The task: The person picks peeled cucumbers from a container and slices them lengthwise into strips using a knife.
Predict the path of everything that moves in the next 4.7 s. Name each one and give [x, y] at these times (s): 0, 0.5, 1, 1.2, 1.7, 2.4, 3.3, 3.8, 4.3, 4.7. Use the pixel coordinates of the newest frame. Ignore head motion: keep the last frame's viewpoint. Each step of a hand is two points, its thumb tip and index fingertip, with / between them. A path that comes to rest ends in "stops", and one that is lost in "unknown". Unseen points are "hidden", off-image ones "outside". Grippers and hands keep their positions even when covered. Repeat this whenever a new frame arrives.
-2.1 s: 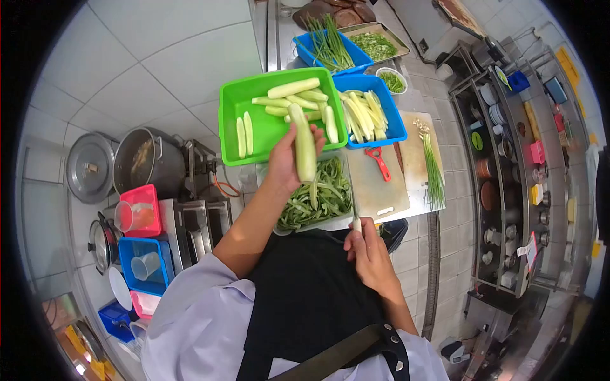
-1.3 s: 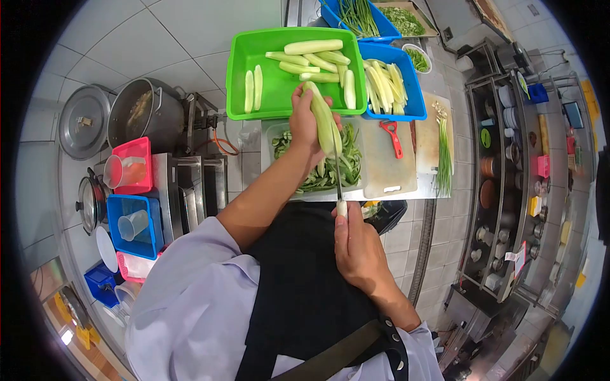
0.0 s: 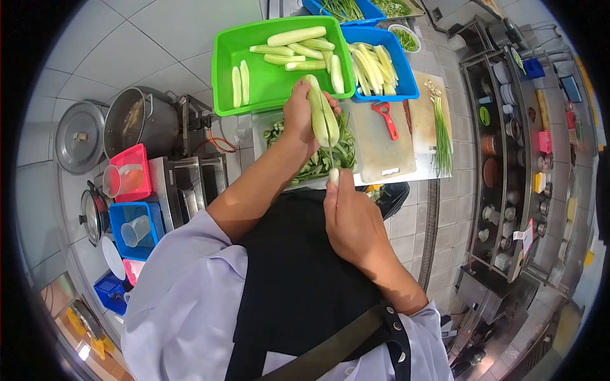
white-handled knife: [332, 160] [338, 156] [336, 171] [335, 167] [341, 165] [344, 167] hidden hidden [402, 167] [404, 156]
long peeled cucumber: [322, 112] [327, 120] [325, 126] [328, 129] [335, 136] [339, 138] [342, 149] [356, 159] [374, 163] [381, 161]
left hand: [306, 83]/[317, 84] [313, 90]/[321, 85] [310, 92]/[321, 92] [313, 95]/[324, 96] [319, 103]/[331, 103] [325, 92]/[342, 92] [326, 100]/[346, 104] [349, 114]/[367, 121] [395, 161]/[393, 164] [402, 163]/[398, 172]
right hand: [329, 186]/[339, 185] [335, 182]/[345, 182] [336, 195]/[346, 194] [334, 188]/[344, 188] [336, 181]/[345, 181] [341, 194]/[352, 190] [336, 185]/[349, 176] [350, 186]/[357, 175] [405, 178]/[416, 176] [409, 170]/[416, 169]

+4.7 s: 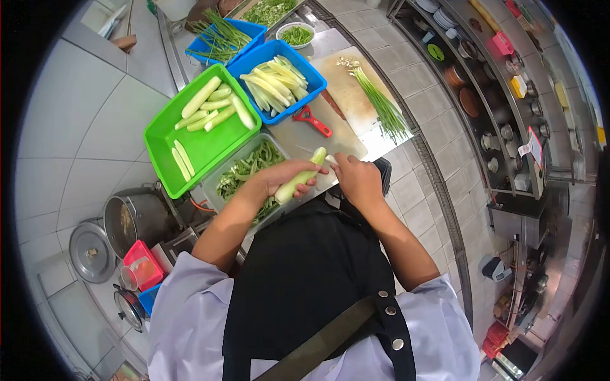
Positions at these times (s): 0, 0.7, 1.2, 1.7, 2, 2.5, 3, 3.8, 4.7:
white-handled knife: [324, 156] [342, 151] [347, 133] [300, 147] [295, 154] [293, 149] [299, 155] hidden hidden
long peeled cucumber: [301, 175] [306, 147] [314, 131] [250, 124] [241, 127] [252, 122] [273, 125] [286, 128] [303, 126]
left hand: [319, 166]/[327, 173] [311, 136]/[310, 137] [308, 115]/[315, 111] [217, 112]/[223, 101] [204, 117]/[200, 107] [216, 112]/[218, 105] [233, 105]/[237, 98] [230, 106]/[249, 95] [258, 101]/[276, 95]
right hand: [336, 166]/[343, 162] [351, 159]/[353, 159] [342, 152]/[346, 151] [314, 171]/[313, 165] [309, 178]/[310, 167] [302, 175]/[307, 167] [300, 167]/[307, 153] [305, 165]/[308, 158] [301, 143]/[299, 140]

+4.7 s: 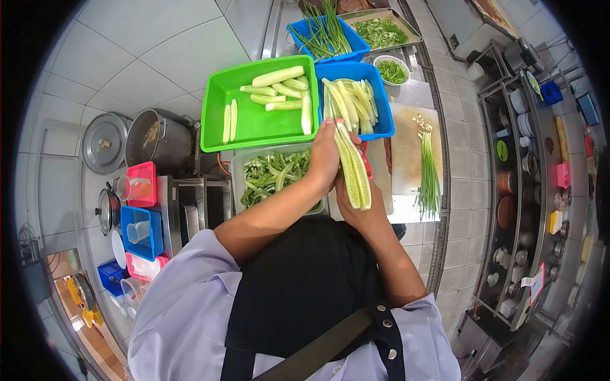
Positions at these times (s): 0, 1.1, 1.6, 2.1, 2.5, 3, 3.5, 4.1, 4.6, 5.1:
white-handled knife: hidden [358, 150] [405, 169] [399, 213] [401, 205] [400, 178] [382, 181] [392, 191] [375, 177] [331, 181]
long peeled cucumber: [352, 166] [343, 172] [321, 141] hidden hidden hidden hidden hidden hidden hidden
peeled cucumber half: [359, 181] [359, 181] [359, 181] [370, 182] [376, 189] [390, 185] [371, 188] [394, 169] [389, 139] [325, 125]
left hand: [327, 119]/[345, 123] [358, 159]/[360, 157] [348, 137]/[345, 139] [353, 184]/[364, 175] [352, 189]/[363, 177] [361, 191]/[385, 178] [362, 195]/[363, 183] [359, 130]/[379, 132] [316, 76]/[344, 75] [280, 85]/[288, 75]
right hand: [341, 180]/[341, 176] [375, 172]/[379, 171] [412, 189]/[413, 190] [398, 225]/[401, 228] [396, 213]/[397, 214] [389, 196]/[384, 195] [369, 196]/[368, 191] [386, 209]/[381, 210] [367, 207]/[359, 205] [328, 211]/[336, 204]

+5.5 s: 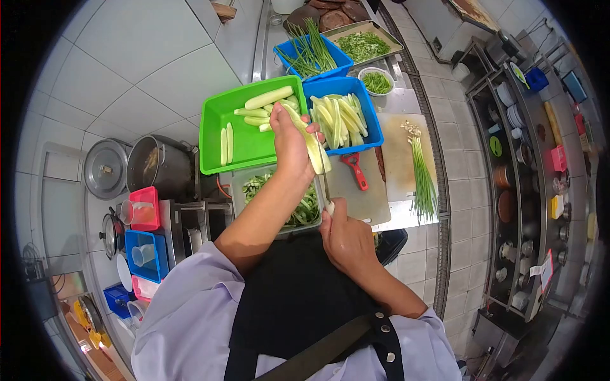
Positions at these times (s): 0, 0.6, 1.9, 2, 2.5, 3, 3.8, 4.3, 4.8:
white-handled knife: [325, 189] [339, 188] [337, 171] [335, 169] hidden hidden hidden hidden hidden
peeled cucumber half: [309, 136] [325, 152] [331, 170] [332, 170] [328, 177] [328, 178] [339, 188] [346, 198] [355, 203]
left hand: [279, 107]/[288, 104] [287, 113]/[307, 113] [287, 125]/[321, 131] [288, 125]/[320, 133] [290, 128]/[321, 135] [293, 128]/[323, 136] [303, 135]/[335, 146] [317, 144]/[348, 162] [324, 149]/[353, 168]
right hand: [324, 213]/[334, 207] [332, 206]/[345, 198] [335, 213]/[343, 214] [333, 213]/[340, 213] [333, 219]/[339, 203] [335, 223]/[337, 213] [334, 216]/[336, 212] [333, 207]/[338, 209] [338, 203]/[340, 203]

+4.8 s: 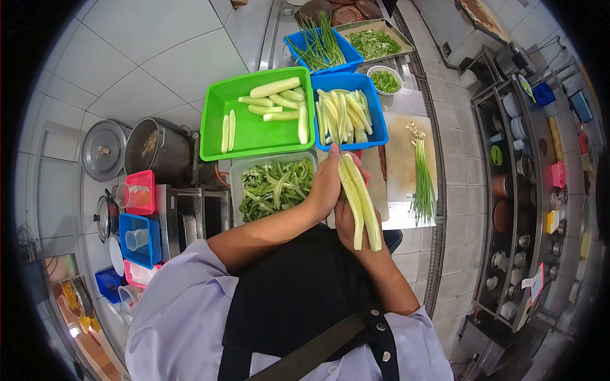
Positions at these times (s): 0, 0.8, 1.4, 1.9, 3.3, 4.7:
white-handled knife: hidden [346, 231] [322, 239] [301, 209] [157, 228] [181, 208]
pale peeled cucumber: [302, 125] [284, 125] [279, 125] [227, 137] [104, 236] [136, 197]
left hand: [332, 143]/[359, 165] [340, 65]/[338, 72] [309, 117]/[303, 132] [272, 113]/[269, 102] [119, 208]/[124, 194] [169, 168]/[176, 161]
right hand: [341, 200]/[343, 200] [348, 256]/[357, 258] [323, 264]/[334, 265] [293, 239]/[299, 230] [164, 249]/[170, 245] [184, 226]/[191, 226]

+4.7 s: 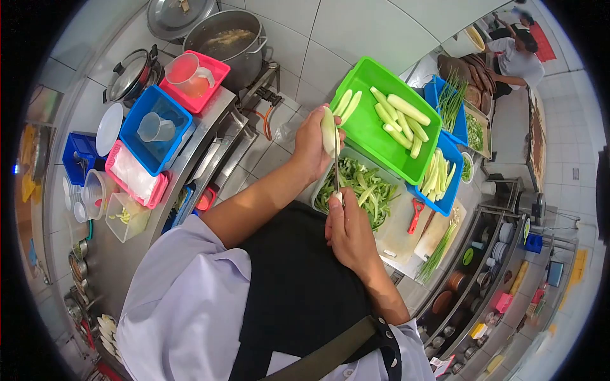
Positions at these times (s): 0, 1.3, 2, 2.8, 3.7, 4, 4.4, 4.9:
white-handled knife: [336, 176] [331, 185] [337, 190] [347, 185] [360, 192] [352, 196] [358, 180] [356, 177]
pale peeled cucumber: [330, 131] [327, 124] [334, 139] [347, 149] [359, 164] [349, 157] [357, 171] [355, 169]
left hand: [322, 109]/[330, 107] [324, 102]/[332, 103] [332, 117]/[338, 119] [344, 126]/[352, 127] [345, 125]/[360, 135] [342, 117]/[357, 130] [354, 132]/[367, 145] [355, 131]/[365, 145]
right hand: [332, 201]/[332, 202] [326, 204]/[332, 200] [331, 207]/[339, 208] [342, 198]/[347, 203] [354, 198]/[357, 200] [347, 214]/[352, 217] [350, 200]/[355, 199] [349, 202]/[353, 204]

